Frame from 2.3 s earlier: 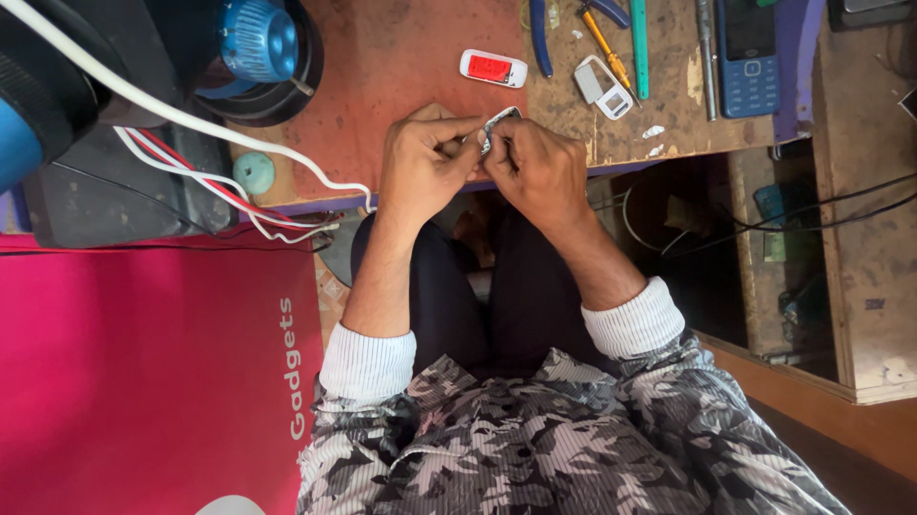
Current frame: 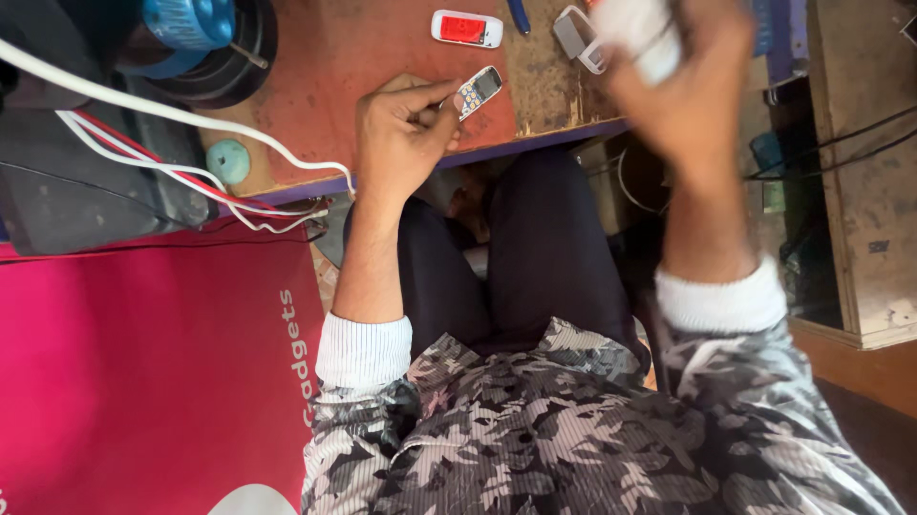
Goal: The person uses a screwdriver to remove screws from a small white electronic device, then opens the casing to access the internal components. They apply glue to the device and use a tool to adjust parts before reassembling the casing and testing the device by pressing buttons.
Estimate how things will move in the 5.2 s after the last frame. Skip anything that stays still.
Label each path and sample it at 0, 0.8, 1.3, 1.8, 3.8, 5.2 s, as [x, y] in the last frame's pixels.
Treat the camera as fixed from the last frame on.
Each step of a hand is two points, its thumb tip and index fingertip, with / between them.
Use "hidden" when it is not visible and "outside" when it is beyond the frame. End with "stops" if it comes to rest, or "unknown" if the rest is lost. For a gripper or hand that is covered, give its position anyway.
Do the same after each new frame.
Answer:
white squeeze bottle with red cap: [639, 29] [527, 143] [526, 144] [527, 144] hidden hidden
right hand: [596, 76]/[616, 29] [516, 161]/[534, 108] [514, 161]/[533, 111] [513, 164]/[533, 110] [534, 72]/[521, 42] [498, 162]/[475, 95]

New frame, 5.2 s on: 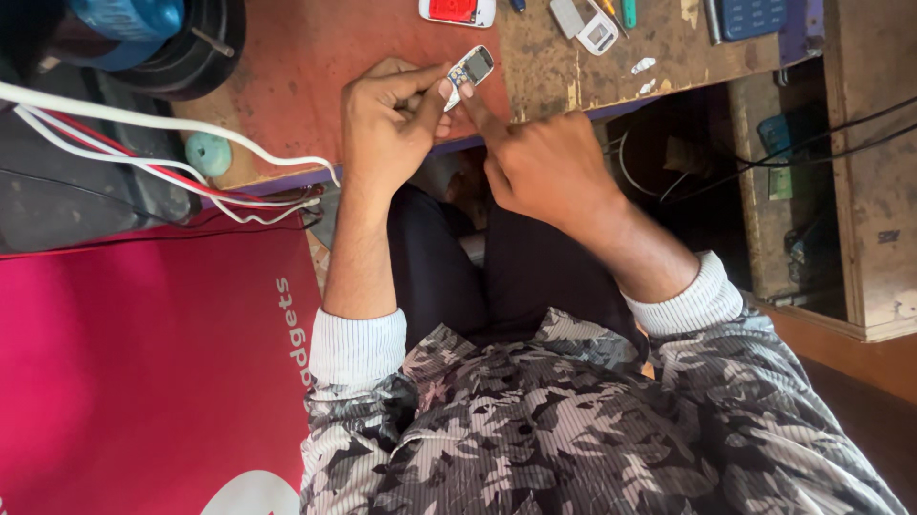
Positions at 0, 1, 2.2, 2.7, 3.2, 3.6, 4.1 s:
green toothbrush: [629, 11] [629, 11] hidden hidden hidden [500, 123] [499, 126]
right hand: [495, 153]/[469, 83] [463, 195]/[495, 164] unknown

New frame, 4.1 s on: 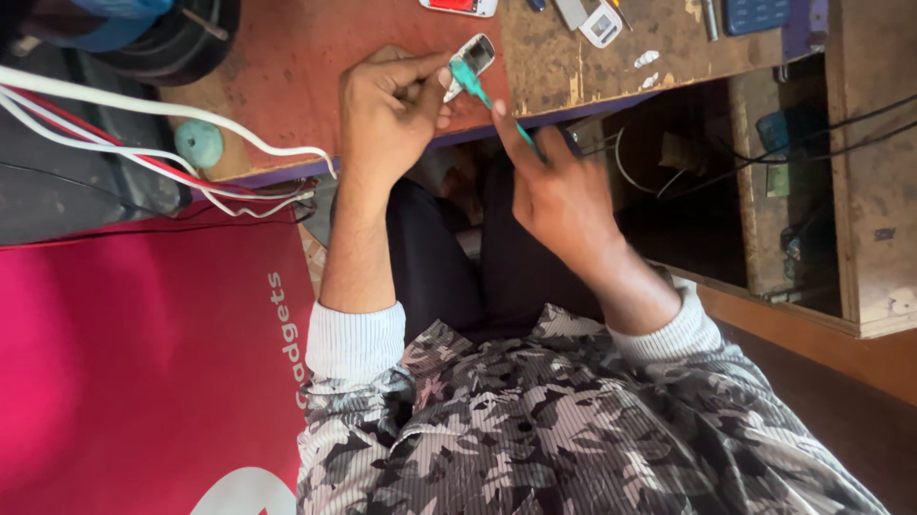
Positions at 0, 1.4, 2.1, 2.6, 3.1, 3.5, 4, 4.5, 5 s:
green toothbrush: [496, 110] [496, 116] [492, 101] [501, 122] [494, 112] [493, 109] [487, 84] [488, 89] [521, 130]
right hand: [527, 168]/[497, 105] [522, 173]/[498, 106] [519, 162]/[496, 93] [521, 175]/[496, 106] [520, 175]/[497, 104] [521, 169]/[496, 100] [513, 152]/[489, 83] [514, 155]/[491, 86] [553, 175]/[531, 124]

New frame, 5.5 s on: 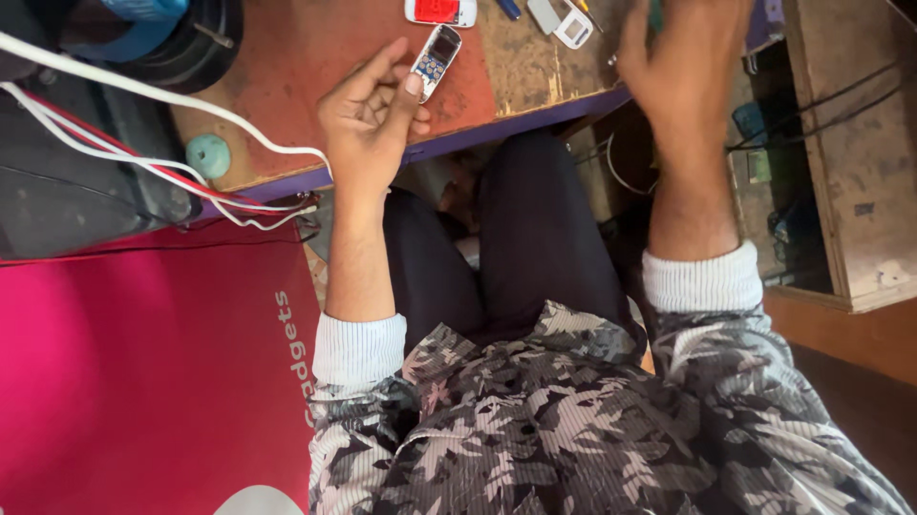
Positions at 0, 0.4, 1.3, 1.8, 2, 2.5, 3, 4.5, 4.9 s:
small white mini phone: [434, 61] [476, 45] [479, 31] [462, 49] [473, 76] [497, 118] [521, 175] [544, 194] [548, 197]
green toothbrush: [656, 14] outside stops
left hand: [416, 78]/[403, 40] [454, 73]/[444, 33] [473, 49]/[464, 28] [471, 70]/[462, 54] [465, 102]/[458, 73] [483, 152]/[480, 104] [511, 211]/[512, 162] [530, 226]/[530, 191] [531, 227]/[536, 195]
right hand: [641, 7]/outside [549, 68]/[547, 30] [612, 85]/[625, 54] [614, 68]/[622, 63] [597, 57]/[602, 56] [542, 134]/[537, 101] [550, 179]/[558, 131] [559, 187]/[578, 165] [561, 189]/[584, 173]

